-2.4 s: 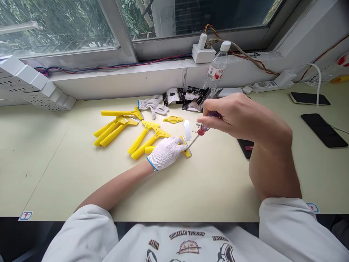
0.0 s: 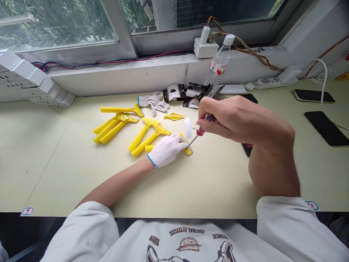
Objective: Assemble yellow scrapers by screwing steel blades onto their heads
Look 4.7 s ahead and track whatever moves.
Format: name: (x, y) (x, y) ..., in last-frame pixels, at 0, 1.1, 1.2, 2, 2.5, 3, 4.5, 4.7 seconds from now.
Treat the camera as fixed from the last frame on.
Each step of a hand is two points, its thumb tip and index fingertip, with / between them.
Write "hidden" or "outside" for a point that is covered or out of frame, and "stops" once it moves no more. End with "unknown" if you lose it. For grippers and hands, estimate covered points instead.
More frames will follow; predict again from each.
red-handled screwdriver: (200, 132) (201, 132) (201, 133) (202, 137) (197, 130) (200, 129) (200, 140) (201, 131)
right hand: (201, 123)/(200, 124) (197, 118)/(210, 121) (200, 119)/(207, 125) (199, 124)/(189, 128) (195, 105)/(188, 114) (187, 119)/(194, 115) (207, 140)/(191, 141) (197, 129)/(198, 125)

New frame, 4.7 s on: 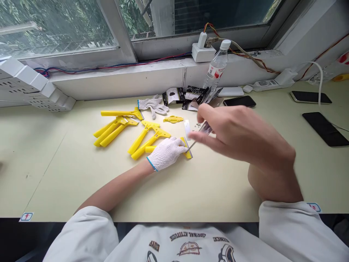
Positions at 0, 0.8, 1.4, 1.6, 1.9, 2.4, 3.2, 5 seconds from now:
red-handled screwdriver: (200, 133) (198, 143) (202, 134) (204, 132) (200, 131) (199, 131) (196, 136) (199, 130)
right hand: (196, 131)/(197, 128) (202, 147)/(196, 135) (202, 116)/(207, 122) (203, 112)/(207, 118) (200, 113)/(203, 118) (200, 112)/(203, 119) (198, 134)/(196, 130) (193, 131)/(191, 123)

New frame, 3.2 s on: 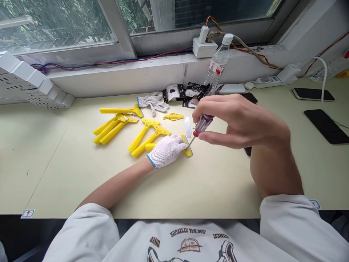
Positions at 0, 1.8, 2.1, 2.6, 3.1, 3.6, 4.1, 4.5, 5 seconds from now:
red-handled screwdriver: hidden hidden hidden (200, 128) (203, 129) (207, 128) (215, 125) (216, 130) (219, 132)
left hand: (180, 147)/(186, 148) (180, 147)/(186, 148) (180, 147)/(186, 148) (180, 147)/(186, 148) (180, 147)/(186, 148) (180, 147)/(186, 148) (179, 148)/(186, 149) (176, 147)/(184, 147) (173, 143)/(185, 142)
right hand: (199, 131)/(198, 128) (194, 128)/(192, 120) (198, 137)/(189, 128) (198, 127)/(199, 123) (196, 124)/(197, 118) (208, 110)/(207, 114) (210, 111)/(216, 113) (208, 122)/(211, 117) (197, 133)/(200, 128)

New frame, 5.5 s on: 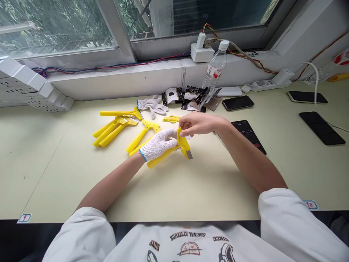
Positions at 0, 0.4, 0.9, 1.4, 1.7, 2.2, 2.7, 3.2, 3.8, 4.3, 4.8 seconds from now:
yellow scraper: (167, 151) (167, 151) (167, 150) (167, 150) (167, 150) (166, 152) (166, 152) (158, 145) (151, 151) stops
yellow blade clamp plate: (185, 151) (185, 151) (185, 151) (185, 151) (185, 151) (185, 151) (185, 151) (186, 151) (191, 152) (192, 154) (191, 150)
steel scraper blade: (189, 154) (189, 154) (189, 154) (189, 154) (189, 154) (189, 154) (189, 154) (191, 152) (194, 141) (188, 134) (188, 131)
left hand: (180, 142)/(182, 140) (181, 141)/(185, 139) (179, 139)/(180, 131) (180, 138)/(181, 128) (182, 138)/(182, 129) (178, 143)/(176, 144) (178, 142)/(178, 142) (170, 142)/(162, 145) (181, 153)/(184, 148) (183, 154)/(181, 158) (188, 154)/(182, 157)
right hand: (182, 137)/(182, 134) (177, 136)/(178, 131) (176, 134)/(174, 128) (177, 129)/(174, 125) (176, 129)/(175, 125) (199, 130)/(197, 127) (189, 138)/(191, 137) (191, 152)/(197, 149) (198, 141)/(200, 142) (186, 131)/(196, 135) (186, 133)/(196, 136)

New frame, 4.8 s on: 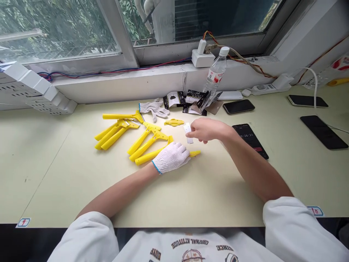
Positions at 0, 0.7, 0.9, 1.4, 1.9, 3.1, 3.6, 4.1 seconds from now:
red-handled screwdriver: (216, 133) (216, 133) (216, 133) (216, 133) (216, 133) (216, 133) (219, 133) (228, 137)
yellow scraper: (153, 154) (153, 154) (153, 154) (159, 150) (149, 142) (146, 145) stops
yellow scraper: (124, 116) (124, 116) (124, 116) (124, 116) (124, 116) (141, 114) (178, 159) (176, 162)
yellow blade clamp plate: (193, 154) (175, 129) stops
left hand: (189, 157)/(184, 160) (170, 132)/(169, 134) (170, 132)/(169, 134) (161, 154)/(158, 153) (152, 142)/(146, 141) (134, 120)/(133, 117) (170, 159)/(175, 156) (173, 161)/(180, 159)
right hand: (188, 136)/(198, 139) (197, 168)/(190, 162) (196, 159)/(192, 148) (193, 154)/(189, 143) (194, 156)/(188, 149) (217, 134)/(220, 127) (216, 135)/(216, 134) (219, 137)/(224, 136)

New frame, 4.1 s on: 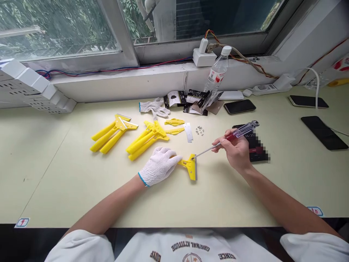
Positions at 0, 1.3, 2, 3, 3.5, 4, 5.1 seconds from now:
red-handled screwdriver: (230, 138) (228, 140) (198, 129) (196, 129) (195, 125) (194, 129) (189, 135)
yellow scraper: (177, 162) (177, 161) (173, 154) stops
left hand: (174, 161)/(181, 159) (176, 161)/(182, 158) (172, 156)/(177, 151) stops
right hand: (221, 137)/(226, 137) (216, 146)/(224, 143) (189, 127)/(196, 123) (199, 104)/(196, 119) (185, 102)/(214, 114) (189, 116)/(207, 120) (182, 116)/(188, 121)

